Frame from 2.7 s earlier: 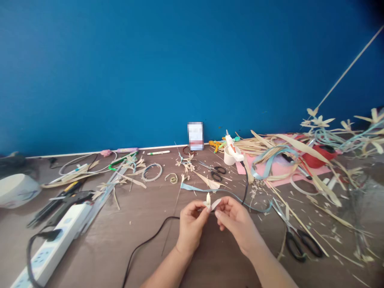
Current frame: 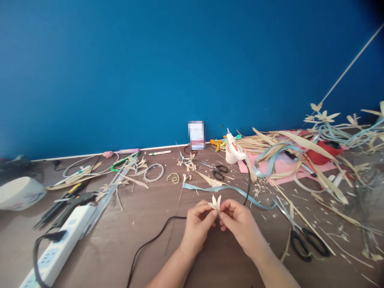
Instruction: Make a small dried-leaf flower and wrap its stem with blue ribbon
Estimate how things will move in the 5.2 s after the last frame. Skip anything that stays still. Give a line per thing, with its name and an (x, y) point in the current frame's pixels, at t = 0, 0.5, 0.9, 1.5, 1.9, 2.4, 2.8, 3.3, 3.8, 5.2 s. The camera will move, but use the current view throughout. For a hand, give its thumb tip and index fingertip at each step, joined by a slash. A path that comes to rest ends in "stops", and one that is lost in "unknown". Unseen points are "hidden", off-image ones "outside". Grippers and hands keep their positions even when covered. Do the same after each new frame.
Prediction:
small dried-leaf flower: (216, 205) (214, 204) (212, 204) (204, 197) (203, 196) (202, 195) (205, 198) (206, 197) (207, 198) (209, 200)
white hot glue gun: (233, 146) (233, 146) (233, 146) (233, 146) (239, 141) (246, 185) (245, 221) (241, 221) (241, 224) (239, 227)
left hand: (219, 211)/(221, 213) (218, 210)/(218, 213) (214, 209)/(214, 211) (207, 201)/(208, 204) (206, 200)/(208, 203) (205, 199)/(206, 204) (208, 202)/(209, 206) (209, 202)/(210, 208) (210, 202)/(211, 208) (211, 204)/(213, 208)
right hand: (219, 213)/(220, 214) (219, 211)/(217, 215) (218, 215)/(213, 215) (244, 146)/(243, 155) (239, 147)/(239, 150) (240, 205)/(239, 197) (240, 233)/(240, 242) (238, 235)/(237, 232) (238, 238)/(237, 236) (238, 238)/(241, 244)

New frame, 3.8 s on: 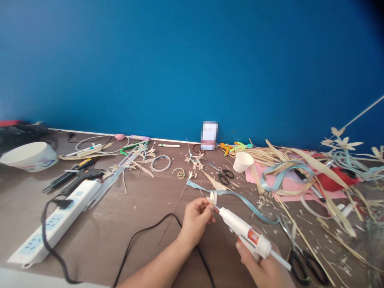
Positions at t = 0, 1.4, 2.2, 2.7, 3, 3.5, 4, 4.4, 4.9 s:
small dried-leaf flower: (213, 198) (214, 201) (214, 201) (214, 201) (213, 200) (211, 196) (205, 193) (207, 194) (210, 195)
white hot glue gun: (245, 232) (245, 234) (246, 235) (246, 235) (245, 234) (271, 169) (253, 146) (248, 159) (247, 158)
left hand: (215, 204)/(215, 209) (217, 205)/(217, 210) (216, 205)/(218, 210) (216, 205)/(216, 209) (215, 204)/(216, 208) (212, 201)/(211, 204) (207, 196)/(206, 201) (209, 197)/(208, 202) (210, 199)/(209, 203)
right hand: (239, 245)/(237, 243) (241, 245)/(242, 251) (243, 245)/(244, 253) (242, 246)/(244, 251) (241, 244)/(244, 249) (279, 162)/(269, 170) (254, 153)/(249, 156) (250, 162)/(244, 166) (252, 157)/(249, 165)

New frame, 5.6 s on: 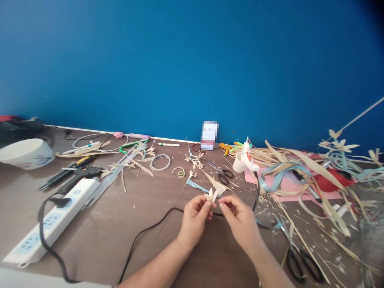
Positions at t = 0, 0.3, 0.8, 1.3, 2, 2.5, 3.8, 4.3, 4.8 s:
small dried-leaf flower: (212, 196) (214, 198) (217, 201) (218, 201) (221, 205) (222, 210) (220, 203) (218, 206) (224, 214)
left hand: (213, 201)/(213, 206) (214, 203)/(216, 204) (216, 205)/(218, 204) (215, 207)/(215, 205) (218, 211)/(218, 210) (220, 213)/(221, 214) (220, 210)/(219, 212) (221, 215)/(220, 211) (220, 215)/(223, 215)
right hand: (222, 204)/(219, 207) (218, 203)/(215, 206) (218, 204)/(217, 209) (219, 205)/(217, 209) (222, 209)/(221, 213) (224, 213)/(220, 215) (221, 207)/(220, 212) (223, 214)/(223, 220) (233, 216)/(229, 220)

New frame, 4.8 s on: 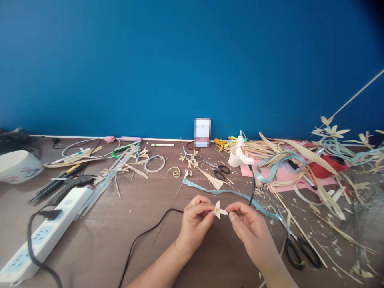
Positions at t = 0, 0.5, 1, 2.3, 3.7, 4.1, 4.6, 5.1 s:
small dried-leaf flower: (219, 210) (222, 217) (225, 219) (230, 227) (226, 221) (230, 234) (225, 223) (182, 191)
left hand: (216, 212)/(218, 212) (217, 217)/(223, 216) (225, 223)/(226, 223) (230, 229)/(230, 231) (226, 223)/(228, 223) (229, 230)/(231, 232) (222, 221)/(226, 224) (192, 197)/(189, 197)
right hand: (228, 212)/(225, 216) (223, 214)/(226, 222) (233, 205)/(231, 204) (227, 200)/(232, 213) (229, 234)/(236, 246) (228, 223)/(235, 235) (273, 228)/(270, 241) (364, 249)/(360, 261)

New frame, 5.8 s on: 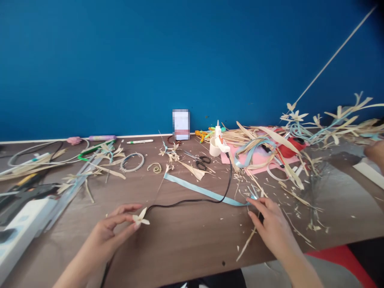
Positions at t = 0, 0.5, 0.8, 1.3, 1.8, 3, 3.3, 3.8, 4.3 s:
small dried-leaf flower: (140, 218) (134, 234) (132, 239) (106, 242) (145, 254) (198, 226) (179, 209) (176, 207) (181, 202)
left hand: (141, 228)/(137, 228) (136, 241)/(133, 243) (135, 246)/(132, 250) (110, 253)/(116, 249) (150, 264)/(153, 262) (200, 231)/(202, 231) (185, 215)/(183, 221) (181, 214)/(179, 221) (185, 207)/(185, 211)
right hand: (251, 210)/(246, 200) (246, 223)/(241, 219) (250, 247)/(249, 248) (175, 244)/(162, 215) (211, 213)/(196, 211) (247, 189)/(244, 191) (253, 192)/(251, 193) (260, 192)/(260, 195) (219, 189)/(218, 191)

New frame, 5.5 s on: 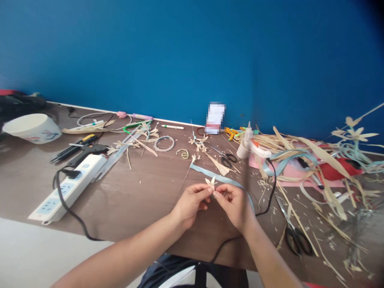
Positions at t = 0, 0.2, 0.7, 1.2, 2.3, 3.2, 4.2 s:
small dried-leaf flower: (211, 185) (212, 187) (223, 190) (231, 168) (221, 163) (222, 165) (225, 164)
light blue ribbon strip: (237, 184) (237, 184) (237, 184) (226, 202) (256, 184) stops
thin wire stem with a dried-leaf bud: (187, 173) (187, 173) (186, 178) (200, 189) (212, 179) (210, 178) (212, 176)
left hand: (215, 190)/(215, 192) (212, 191)/(214, 193) (195, 165)/(191, 166) (209, 188)/(200, 191) (216, 180)/(213, 176) (215, 178)/(213, 177) (213, 173)/(213, 176)
right hand: (214, 193)/(215, 196) (214, 195)/(216, 199) (224, 198)/(225, 203) (235, 176)/(235, 179) (213, 177)/(216, 179) (214, 178)/(213, 181) (213, 179)/(215, 178)

